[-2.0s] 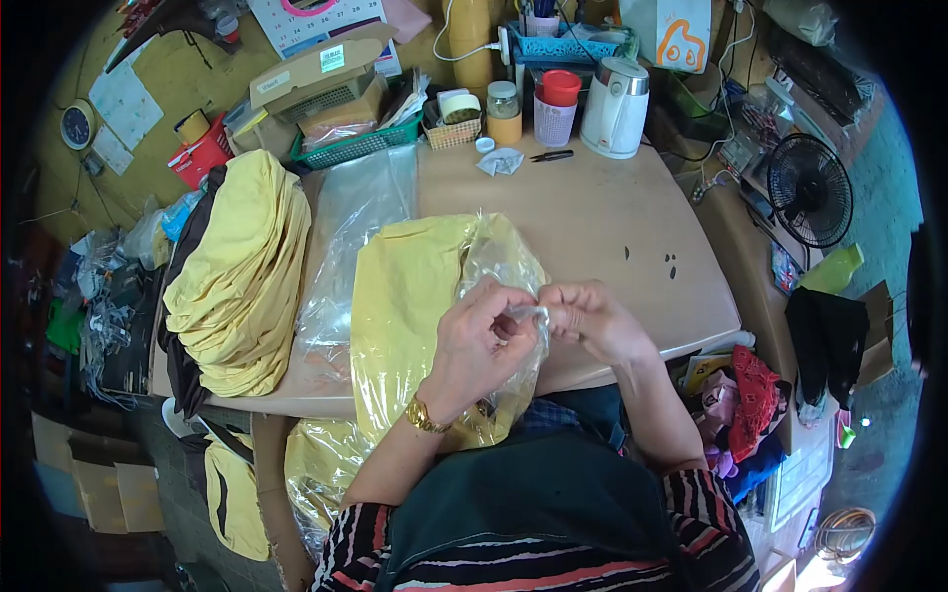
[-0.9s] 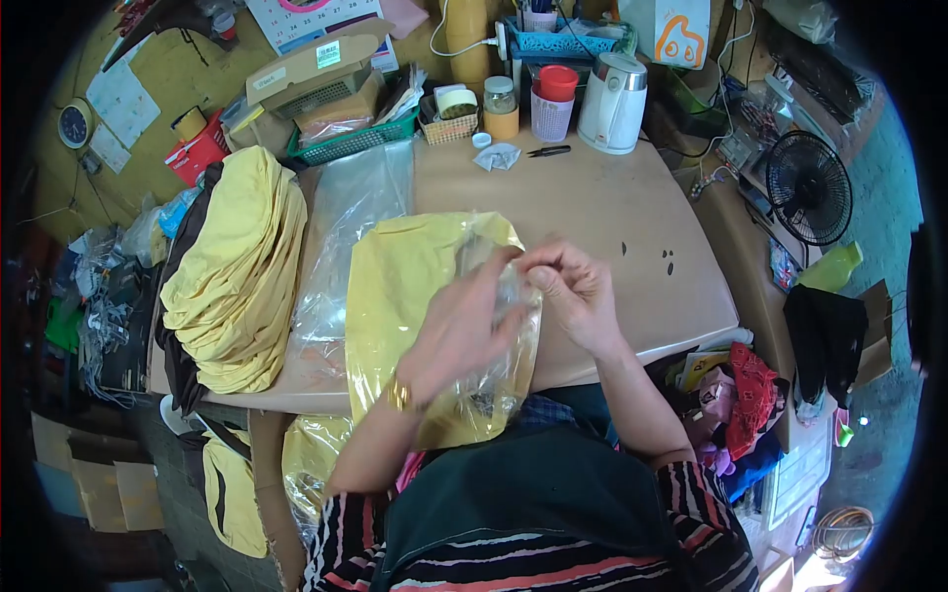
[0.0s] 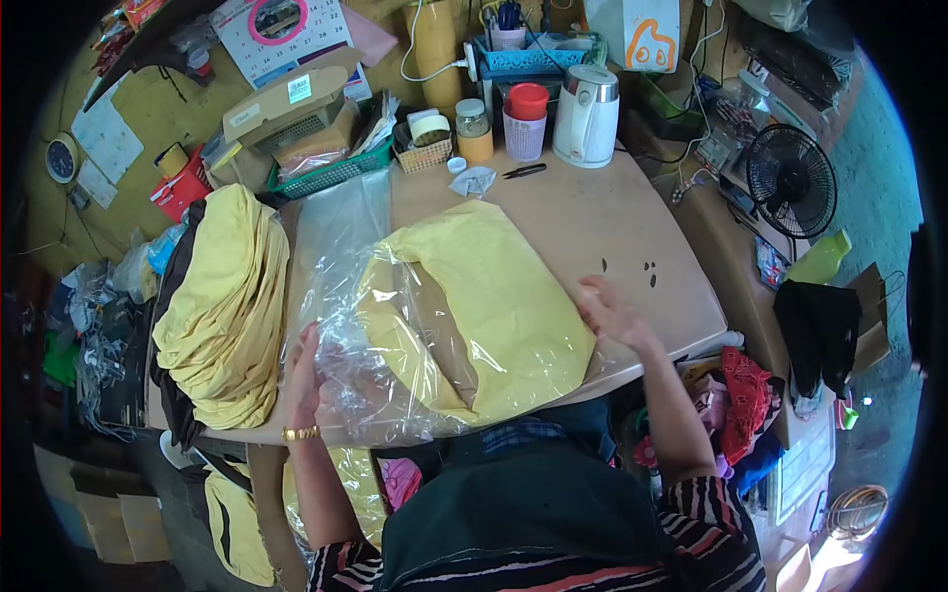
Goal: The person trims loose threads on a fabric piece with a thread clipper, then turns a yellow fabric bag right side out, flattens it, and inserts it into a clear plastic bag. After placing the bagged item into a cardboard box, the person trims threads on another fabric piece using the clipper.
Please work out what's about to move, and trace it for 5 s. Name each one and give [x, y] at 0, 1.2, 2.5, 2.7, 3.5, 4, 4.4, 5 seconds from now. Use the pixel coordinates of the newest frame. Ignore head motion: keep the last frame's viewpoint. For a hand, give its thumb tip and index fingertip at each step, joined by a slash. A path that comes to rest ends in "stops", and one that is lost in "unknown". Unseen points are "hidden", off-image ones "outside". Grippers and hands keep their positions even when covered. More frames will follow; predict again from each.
yellow fabric bag: [496, 311] [561, 288] [557, 291] [555, 290] [542, 294] [542, 294] [536, 291] [281, 419]
clear plastic bag: [437, 326] [449, 321] [436, 326] [448, 315] [448, 317] [452, 317] [432, 328] [260, 472]
left hand: [318, 334]/[319, 327] [319, 300]/[314, 297] [333, 366]/[319, 366] [396, 327]/[392, 307] [253, 285]/[252, 291] [405, 305]/[387, 281] [365, 314]/[313, 299] [220, 502]/[194, 494]
right hand: [581, 302]/[586, 285] [536, 244]/[542, 235] [536, 224]/[544, 223] [523, 229]/[528, 219] unknown

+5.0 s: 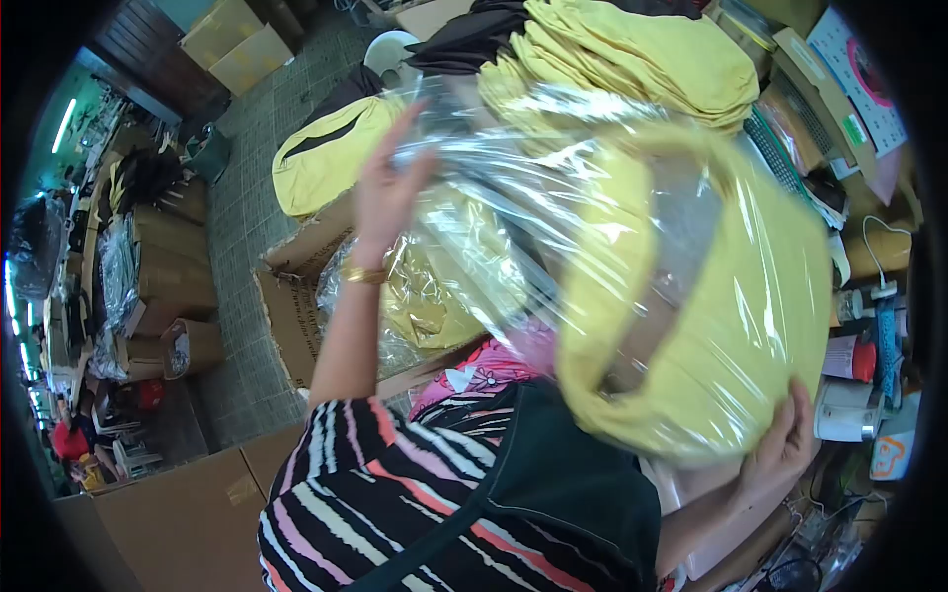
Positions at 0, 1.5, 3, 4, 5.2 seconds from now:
yellow fabric bag: [718, 303] [429, 269] [511, 277] stops
clear plastic bag: [615, 266] [415, 274] [491, 279] stops
black thread clipper: [813, 367] [813, 367] [813, 367] [834, 451] [727, 412]
yellow bag with dark lining pulled out: [637, 33] [637, 33] [637, 33] [713, 259] [711, 416]
left hand: [436, 155]/[417, 108] [415, 326]/[412, 303] [471, 104]/[482, 78] [740, 415]/[766, 399] [726, 266]/[736, 226]
right hand: [783, 405]/[794, 382] [491, 313]/[490, 274] [795, 349]/[800, 342] [834, 419]/[824, 420] [719, 405]/[723, 403]

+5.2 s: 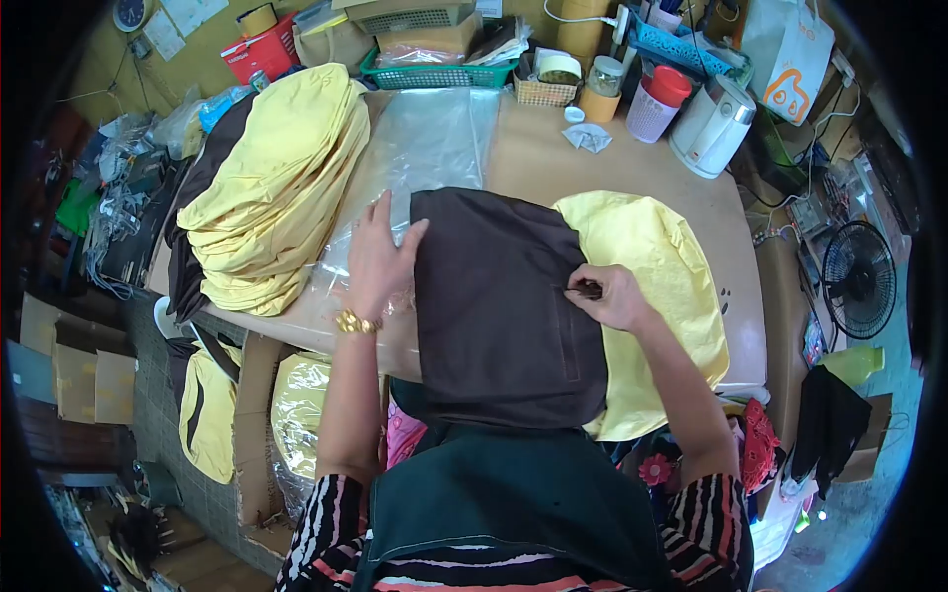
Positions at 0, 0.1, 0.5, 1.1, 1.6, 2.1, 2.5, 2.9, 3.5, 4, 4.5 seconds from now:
black thread clipper: [585, 289] [589, 281] [455, 193] [497, 214] [528, 253] [517, 254] [498, 251] [555, 239] [598, 225] [579, 237] [578, 228]
yellow bag with dark lining pulled out: [570, 311] [570, 311] [562, 307] [560, 321] [564, 329] [567, 338] [576, 349] [582, 344] [586, 333] stops
right hand: [570, 294]/[574, 287] [574, 292]/[578, 286] [444, 198]/[450, 191] [468, 224]/[477, 222] [495, 256]/[513, 253] [521, 267]/[529, 228] [520, 267]/[529, 271] [520, 249]/[536, 247] [553, 226]/[567, 240] [531, 238]/[553, 250] [532, 223]/[552, 235]

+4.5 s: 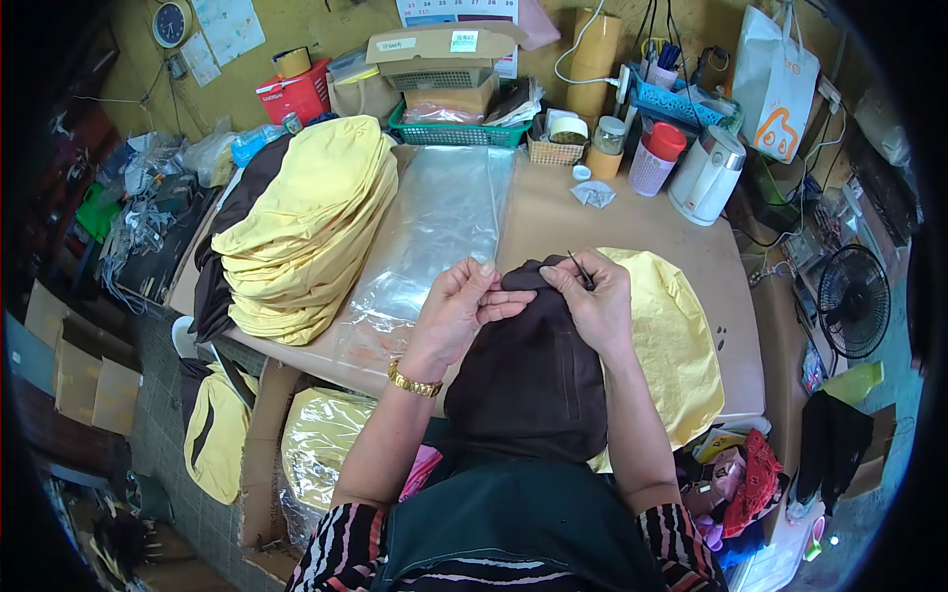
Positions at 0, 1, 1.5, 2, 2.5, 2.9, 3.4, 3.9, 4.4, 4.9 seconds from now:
black thread clipper: [582, 272] [572, 256] [577, 260] [571, 255] [513, 274] [559, 249] [574, 244] [592, 240] [597, 236] [511, 294]
left hand: [491, 265]/[492, 283] [473, 257]/[489, 275] [506, 278]/[505, 285] [476, 267]/[487, 280] [476, 259]/[489, 276] [476, 262]/[491, 279] [492, 267]/[485, 246] [502, 275]/[493, 276] [466, 297]/[457, 305] [454, 280]/[458, 292]
right hand: [544, 269]/[560, 280] [530, 272]/[544, 268] [539, 265]/[560, 278] [544, 256]/[558, 253] [529, 290]/[530, 268] [527, 261]/[537, 252] [539, 244]/[549, 256] [559, 238]/[573, 256] [566, 235]/[576, 253] [516, 305]/[524, 284]

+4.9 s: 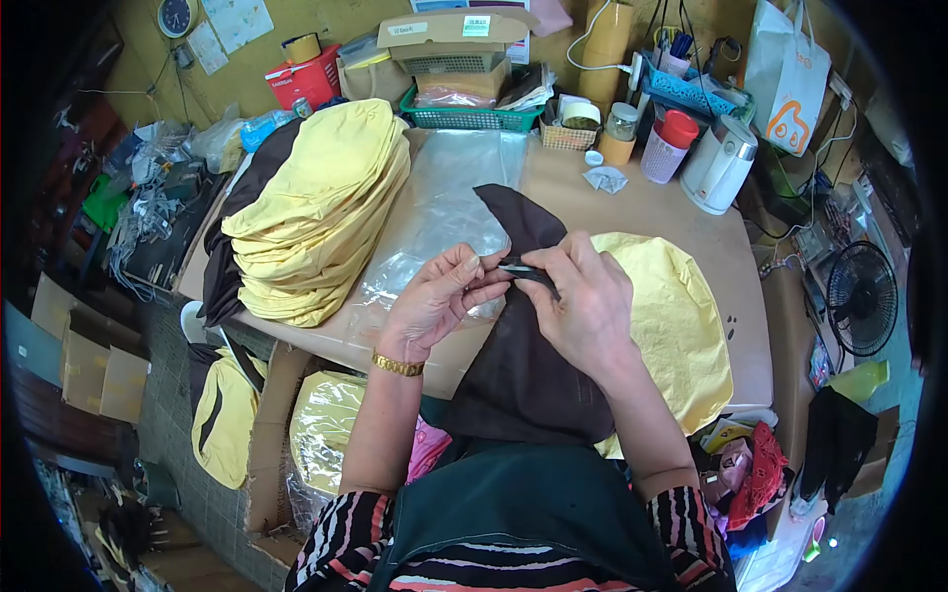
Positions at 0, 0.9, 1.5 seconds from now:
black thread clipper: [526, 272] [666, 262] [661, 253]
yellow bag with dark lining pulled out: [592, 337] [644, 327] [654, 331]
left hand: [469, 258]/[472, 271] [463, 229]/[474, 227] [548, 295]/[543, 307]
right hand: [531, 283]/[539, 262] [651, 266]/[671, 254] [651, 251]/[664, 243]

